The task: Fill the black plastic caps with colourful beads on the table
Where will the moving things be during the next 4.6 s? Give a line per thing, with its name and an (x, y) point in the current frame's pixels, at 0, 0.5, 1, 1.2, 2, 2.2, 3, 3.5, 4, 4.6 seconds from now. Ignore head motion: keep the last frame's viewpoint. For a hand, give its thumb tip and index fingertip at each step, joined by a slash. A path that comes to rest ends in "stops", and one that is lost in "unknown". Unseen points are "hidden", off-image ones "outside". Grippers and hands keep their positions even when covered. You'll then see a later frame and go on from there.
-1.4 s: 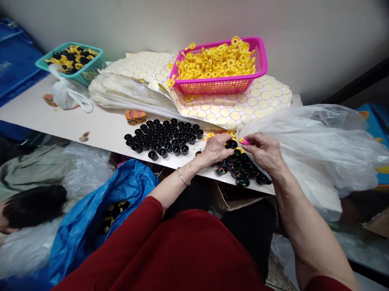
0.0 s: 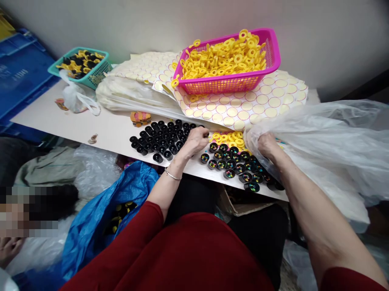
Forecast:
small pink scoop: (270, 141) (270, 140) (271, 140) (274, 139) (283, 150) (284, 149) (268, 144) (265, 142) (264, 141) (269, 143)
black plastic cap: (205, 134) (210, 135) (234, 138) (260, 147) (274, 151) (273, 150) (207, 142) (211, 145) (209, 146) hidden
black plastic cap: hidden hidden hidden hidden hidden hidden hidden hidden (198, 134) (223, 138)
left hand: (205, 141)/(208, 141) (209, 136)/(210, 134) (232, 135)/(231, 138) (265, 147)/(261, 149) (271, 157)/(278, 153) (271, 157)/(274, 150) (201, 146)/(208, 142) (205, 148)/(209, 147) (198, 137)/(202, 134) (223, 143)/(227, 136)

